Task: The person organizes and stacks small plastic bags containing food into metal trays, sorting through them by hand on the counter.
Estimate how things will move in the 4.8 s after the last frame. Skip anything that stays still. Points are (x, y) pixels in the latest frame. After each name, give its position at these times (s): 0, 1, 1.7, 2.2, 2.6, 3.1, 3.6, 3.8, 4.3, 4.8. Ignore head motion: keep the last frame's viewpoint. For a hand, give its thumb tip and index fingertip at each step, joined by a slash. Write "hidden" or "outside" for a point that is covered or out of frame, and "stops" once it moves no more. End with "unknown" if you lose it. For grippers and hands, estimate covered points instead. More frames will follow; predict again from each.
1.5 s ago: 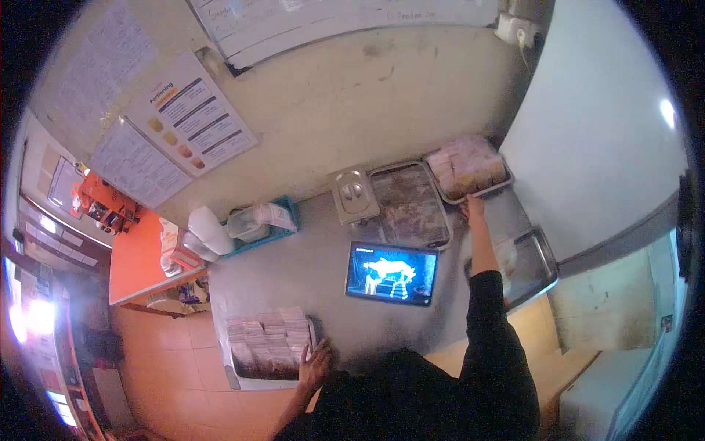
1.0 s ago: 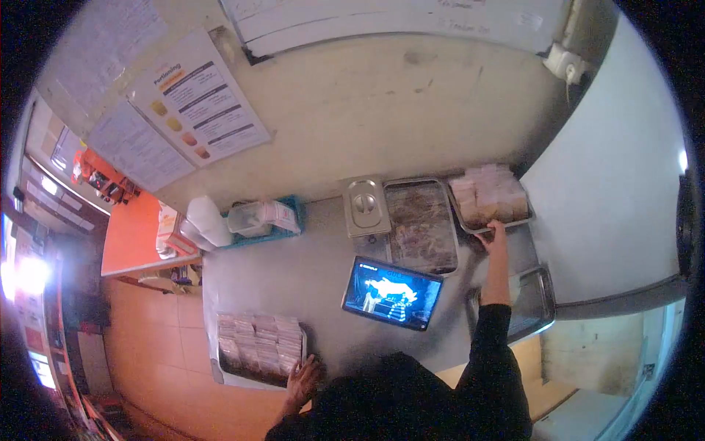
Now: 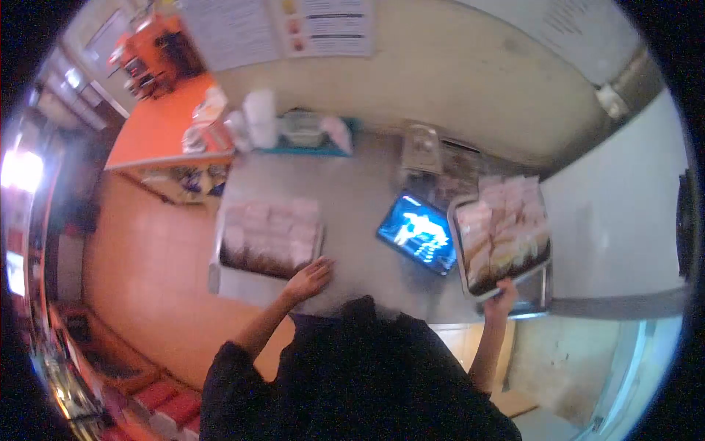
metal tray of loosely packed food bags: (501, 240) (339, 312) (310, 299) (299, 298) stops
metal tray of neatly stacked food bags: (272, 238) (262, 223) (284, 203) stops
small plastic food bag: hidden hidden hidden (266, 307) (259, 312) (261, 239) (266, 219) stops
left hand: (320, 284)/(327, 275) (250, 252)/(257, 256) (261, 253)/(268, 253) (261, 307)/(260, 301) (253, 314)/(253, 310) (255, 242)/(264, 244) (261, 233)/(258, 230) (254, 233)/(251, 230) (271, 233)/(269, 230) (248, 251)/(247, 247)
right hand: (501, 283)/(502, 284) (320, 342)/(320, 343) (285, 327)/(282, 335) (269, 314)/(266, 296) (265, 319)/(268, 312) (262, 226)/(266, 224) (271, 212)/(271, 208) (272, 209)/(273, 205) (274, 203)/(275, 202) (261, 241)/(264, 234)

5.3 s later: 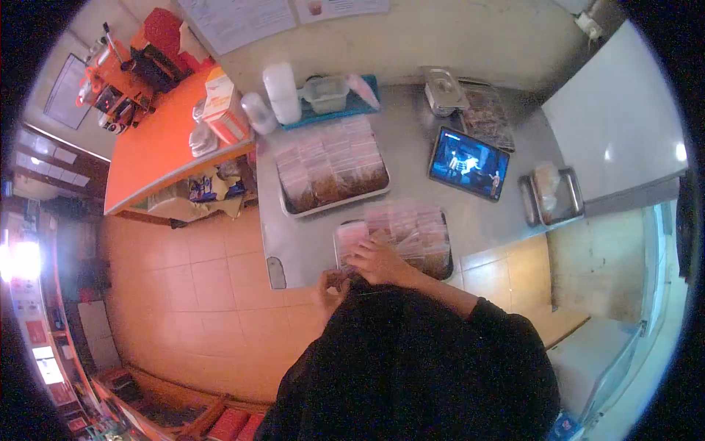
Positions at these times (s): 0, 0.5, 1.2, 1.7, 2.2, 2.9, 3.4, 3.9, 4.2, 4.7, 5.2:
small plastic food bag: (352, 268) (348, 252) (348, 182) (353, 179) (356, 177) (349, 181) (349, 181) hidden hidden hidden hidden
small plastic food bag: hidden hidden hidden hidden hidden (351, 264) (340, 242) (320, 190) (321, 188) stops
left hand: (346, 279)/(341, 272) (341, 256)/(343, 252) (348, 200)/(337, 196) (364, 199)/(360, 190) (366, 194)/(360, 190) (342, 267)/(336, 262) (330, 245)/(324, 238) (325, 211)/(320, 206) (340, 210)/(335, 200) (347, 204)/(340, 193) (316, 217)/(311, 205)
right hand: (360, 271)/(349, 259) (347, 245)/(349, 240) (351, 173)/(350, 169) (351, 168)/(348, 166) (350, 164)/(347, 161) (358, 261)/(355, 251) (338, 228)/(339, 221) (323, 182)/(322, 178) (321, 178)/(319, 172) (322, 174)/(321, 171) (378, 160)/(386, 150)

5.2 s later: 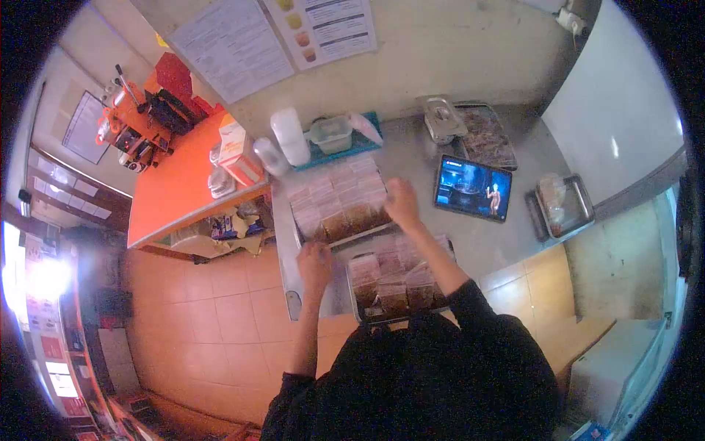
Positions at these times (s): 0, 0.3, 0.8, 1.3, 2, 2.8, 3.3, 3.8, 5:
metal tray of neatly stacked food bags: (342, 204) (341, 204) (340, 206) (339, 204) (339, 204) (341, 213) (427, 195) (544, 151) (524, 118)
left hand: (328, 253)/(323, 242) (311, 247)/(301, 243) (311, 252)/(300, 243) (368, 236)/(363, 220) (364, 232)/(361, 216) (310, 266)/(298, 247) (386, 268)/(376, 233) (498, 225)/(488, 203) (503, 215)/(503, 209)
right hand: (383, 195)/(390, 185) (389, 211)/(398, 208) (392, 200)/(401, 193) (361, 204)/(361, 197) (364, 196)/(364, 192) (393, 214)/(402, 202) (441, 241)/(453, 223) (557, 180)/(554, 175) (534, 133)/(533, 135)

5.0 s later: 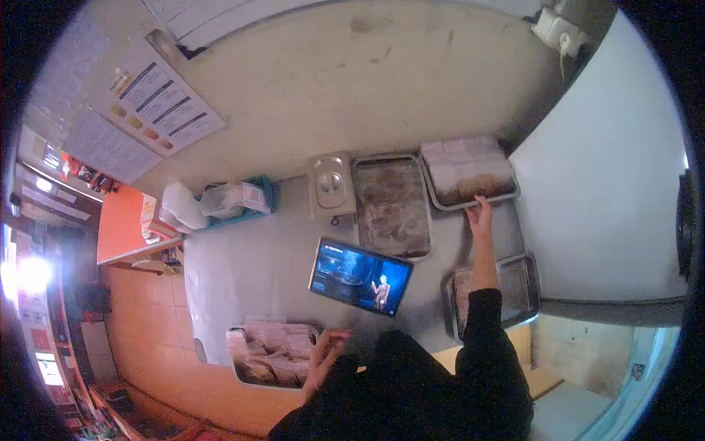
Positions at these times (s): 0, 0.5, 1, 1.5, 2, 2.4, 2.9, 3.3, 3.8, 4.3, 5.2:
bunch of small plastic food bags: hidden hidden hidden (242, 338) (243, 334) (236, 341) (217, 322) (224, 286) (222, 279) stops
left hand: (342, 345)/(347, 338) (330, 355)/(333, 348) (250, 380)/(243, 378) (253, 371)/(252, 366) (252, 374)/(257, 371) (238, 371)/(244, 371) (229, 368)/(233, 366) (256, 356)/(245, 339) (255, 349)/(246, 333) (258, 337)/(251, 315) (267, 348)/(251, 333)
right hand: (477, 196)/(477, 197) (486, 192)/(483, 188) (365, 262)/(364, 254) (280, 313)/(294, 299) (240, 348)/(235, 322) (232, 348)/(225, 339) (205, 315)/(202, 311) (215, 284)/(207, 275) (257, 357)/(250, 331) (248, 316)/(253, 297) (248, 350)/(251, 334)

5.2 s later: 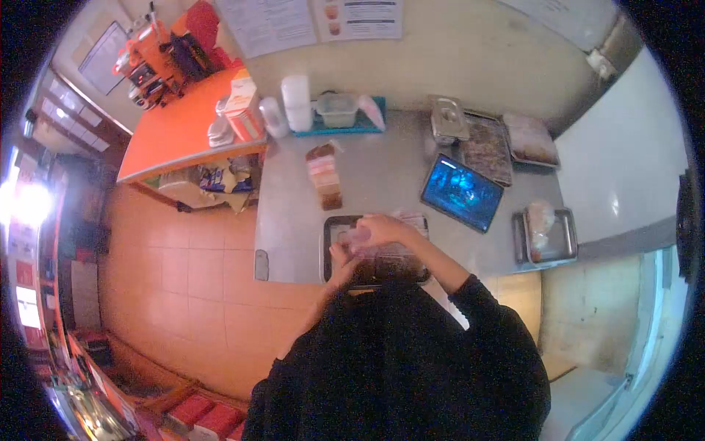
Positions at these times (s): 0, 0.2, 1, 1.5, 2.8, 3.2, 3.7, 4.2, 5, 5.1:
bunch of small plastic food bags: (356, 240) (356, 245) (356, 250) (368, 174) (368, 168) stops
left hand: (363, 257)/(344, 241) (356, 247)/(347, 237) (338, 270)/(330, 249) (326, 280)/(326, 264) (393, 270)/(371, 248) (392, 278)/(373, 245) (391, 267)/(367, 235) (392, 255)/(375, 226) (397, 230)/(392, 219) (400, 228)/(394, 218)
right hand: (360, 246)/(361, 231) (362, 252)/(356, 227) (357, 252)/(352, 242) (361, 166)/(365, 156) (391, 246)/(394, 240) (392, 245)/(397, 241) (393, 237)/(393, 233) (421, 245)/(421, 240) (424, 237)/(427, 232) (424, 236)/(426, 231)

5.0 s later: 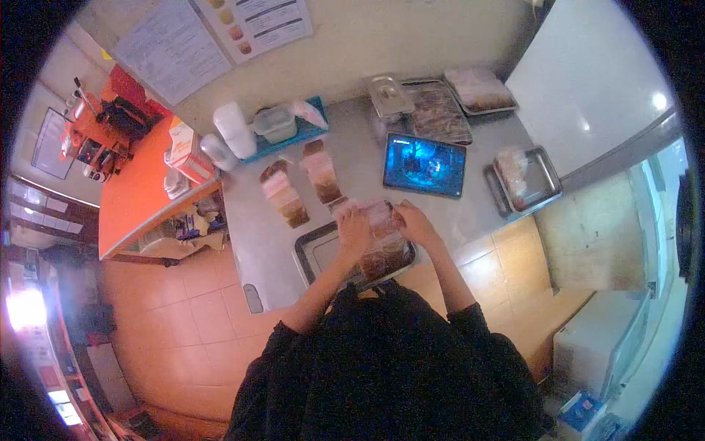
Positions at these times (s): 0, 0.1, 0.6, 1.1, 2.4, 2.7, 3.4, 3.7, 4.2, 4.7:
small plastic food bag: hidden hidden (378, 222) (379, 216) (374, 213) (374, 213) (374, 211) (322, 196) (295, 205) (284, 230)
left hand: (368, 225)/(359, 215) (370, 222)/(361, 213) (368, 229)/(364, 222) (377, 228)/(370, 216) (371, 220)/(370, 205) (364, 215)/(369, 202) (363, 224)/(361, 199) (306, 269)/(282, 256) (302, 262)/(285, 247) (284, 233)/(282, 218)
right hand: (397, 223)/(398, 217) (396, 222)/(396, 217) (394, 220)/(392, 215) (387, 201)/(389, 194) (376, 198)/(374, 194) (377, 196)/(374, 192) (375, 187)/(373, 184) (322, 189)/(322, 185) (291, 201)/(288, 185) (274, 225)/(270, 219)

